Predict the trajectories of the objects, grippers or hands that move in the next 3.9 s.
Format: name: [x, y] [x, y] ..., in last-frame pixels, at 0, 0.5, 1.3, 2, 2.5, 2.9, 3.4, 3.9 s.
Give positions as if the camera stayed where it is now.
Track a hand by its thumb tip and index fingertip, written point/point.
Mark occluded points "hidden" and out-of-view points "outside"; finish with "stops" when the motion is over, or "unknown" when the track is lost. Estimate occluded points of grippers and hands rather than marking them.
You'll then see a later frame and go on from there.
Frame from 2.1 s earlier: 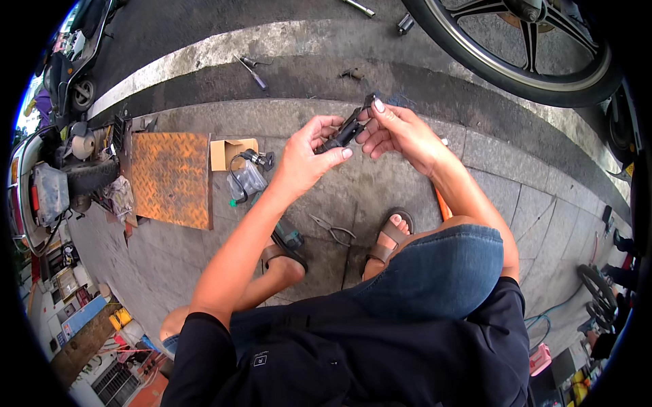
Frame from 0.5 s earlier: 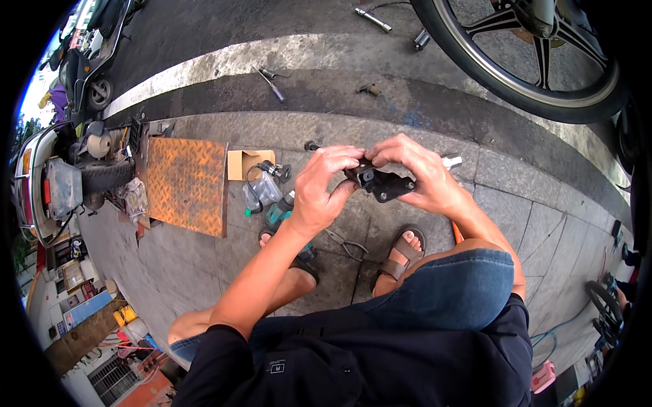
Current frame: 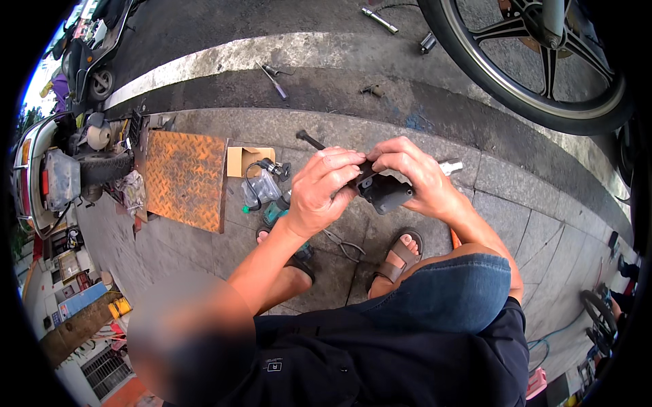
black kickstand with mounting bracket: [354, 173] [334, 171] [328, 173] [343, 179] [334, 183] [334, 181] [355, 180] [381, 153]
left hand: [352, 184]/[354, 170] [362, 195]/[360, 155] [368, 187]/[351, 155] [361, 191]/[365, 171] [360, 191]/[365, 174] [358, 190]/[362, 172] [368, 157]/[368, 152] [367, 126]/[370, 132]
right hand: [382, 192]/[377, 165] [386, 173]/[380, 148] [383, 163]/[383, 136] [393, 181]/[388, 168] [390, 182]/[381, 168] [389, 181]/[381, 170] [390, 151]/[390, 144] [377, 150]/[386, 128]

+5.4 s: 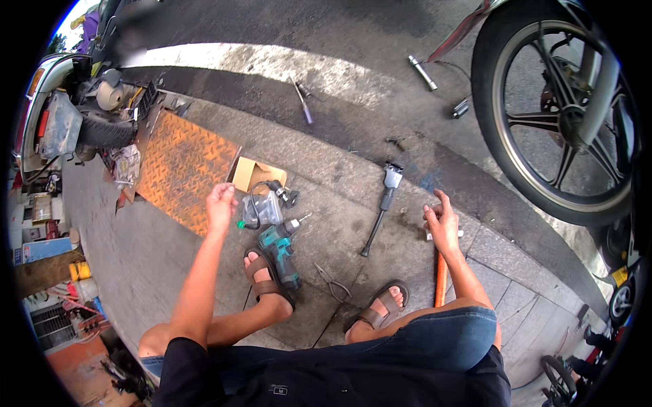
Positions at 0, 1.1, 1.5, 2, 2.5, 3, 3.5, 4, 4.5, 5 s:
long silver socket wrench bar: [422, 72] [422, 72] [413, 75] [402, 125] [411, 160] [409, 169] [413, 161] [414, 163] [415, 165] [417, 168]
left hand: [235, 187]/[237, 185] [414, 93]/[422, 83] [418, 82]/[428, 76] [414, 129]/[420, 123] [410, 167]/[418, 162] [408, 174]/[416, 172] [409, 172]/[415, 167] [409, 178]/[414, 174] [408, 177]/[407, 169] [410, 177]/[415, 174]
right hand: [427, 208]/[436, 191] [442, 256]/[449, 258] [442, 255]/[447, 258] [444, 255]/[449, 258] [447, 253]/[452, 257] [448, 249]/[453, 254] [448, 248]/[454, 250] [415, 161]/[422, 162] [413, 159]/[419, 158] [460, 225]/[472, 225]

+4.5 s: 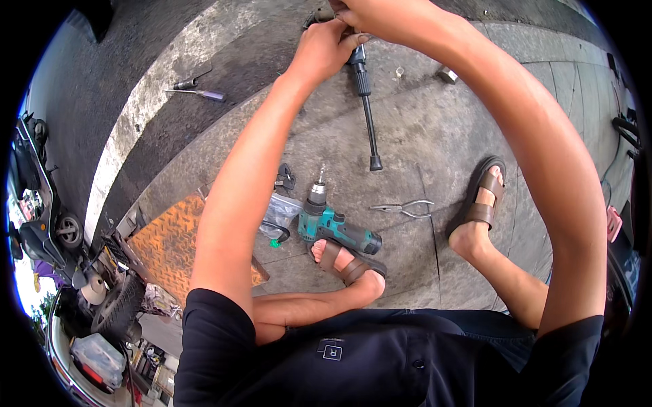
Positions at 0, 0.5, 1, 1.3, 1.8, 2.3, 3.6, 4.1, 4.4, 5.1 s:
black kickstand with mounting bracket: [363, 83] [363, 83] [363, 83] [363, 83] [363, 83] [363, 83] [339, 87] hidden hidden hidden
hammer with orange handle: [449, 76] [449, 76] [490, 103] [494, 26] [469, 26] [498, 134] [515, 119] stops
long silver socket wrench bar: [358, 21] [361, 22] [365, 29] [359, 26] [367, 27] [357, 27] [320, 138] stops
left hand: [363, 39]/[354, 34] [365, 38]/[366, 31] [367, 43]/[367, 35] [361, 42]/[360, 33] [369, 44]/[365, 36] [365, 43]/[365, 35] [265, 46]/[299, 37] unknown
right hand: [347, 14]/[353, 7] [464, 41]/[474, 32] [468, 76]/[477, 66] outside/[430, 3] outside [464, 78]/[467, 89] [346, 112]/[362, 95] [222, 248]/[205, 167] [170, 330]/[132, 298] [179, 367]/[152, 318]

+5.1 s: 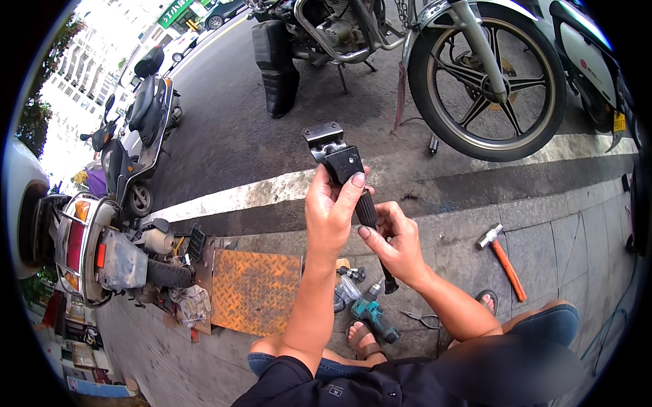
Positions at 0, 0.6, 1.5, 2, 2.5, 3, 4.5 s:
black kickstand with mounting bracket: [365, 209] [375, 207] [337, 225] [297, 265] [295, 275] [304, 281] [298, 284]
left hand: [359, 174]/[353, 160] [333, 164]/[356, 154] [254, 163]/[300, 149] [219, 196]/[236, 217] [207, 225]/[241, 220] [240, 244]/[254, 224] [232, 248]/[254, 245]
right hand: [362, 229]/[373, 214] [391, 216]/[361, 220] [346, 244]/[341, 231] [311, 271]/[296, 255] [306, 282]/[294, 264] [310, 280]/[303, 288] [300, 278]/[300, 296]

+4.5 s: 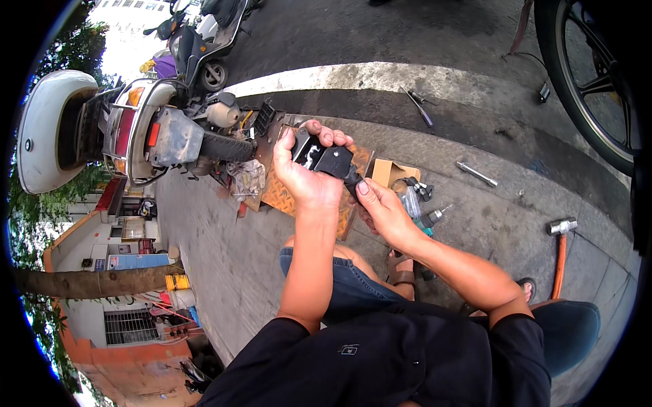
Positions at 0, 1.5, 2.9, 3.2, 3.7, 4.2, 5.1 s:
black kickstand with mounting bracket: [357, 187] [383, 165] [387, 161] [388, 160] [386, 160] [387, 161] [389, 170]
left hand: [287, 130]/[314, 131] [328, 133]/[346, 95] [350, 142]/[338, 119] [348, 144]/[339, 120] [349, 142]/[339, 116] [349, 142]/[339, 121] [325, 135]/[332, 115]
right hand: [360, 182]/[354, 201] [391, 142]/[377, 178] [375, 171]/[393, 160] [375, 170]/[394, 162] [377, 165]/[396, 166] [378, 164]/[393, 164] [396, 147]/[385, 189]

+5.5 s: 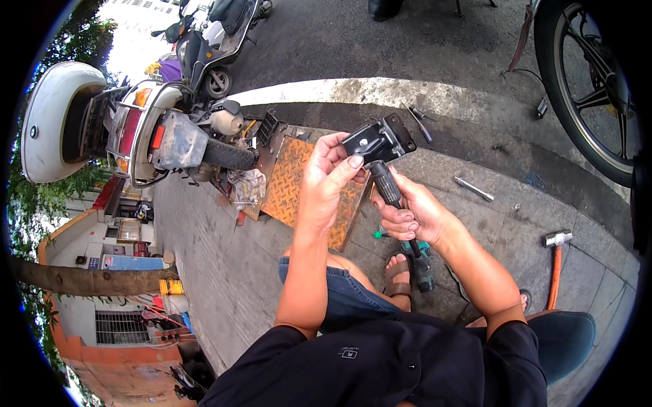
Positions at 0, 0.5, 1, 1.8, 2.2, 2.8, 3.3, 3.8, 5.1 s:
black kickstand with mounting bracket: [387, 187] [386, 190] [384, 185] [367, 182] [428, 179] [448, 160] [464, 144] [470, 152] [481, 148]
hammer with orange handle: [556, 269] [556, 269] [556, 269] [556, 269] [556, 269] [556, 269] [556, 269] [556, 269] [532, 247]
left hand: [358, 157]/[350, 137] [350, 154]/[350, 135] [345, 165]/[355, 130] [375, 140]/[378, 132] [455, 169]/[458, 162] [468, 179]/[479, 168] [466, 167]/[484, 168] [469, 164]/[477, 166] [483, 164]/[480, 159]
right hand: [396, 162]/[380, 207] [394, 169]/[375, 204] [396, 171]/[378, 176] [383, 184]/[393, 176] [459, 180]/[452, 177] [478, 180]/[483, 183] [465, 222]/[472, 215] [479, 172]/[485, 173] [533, 233]/[535, 238]

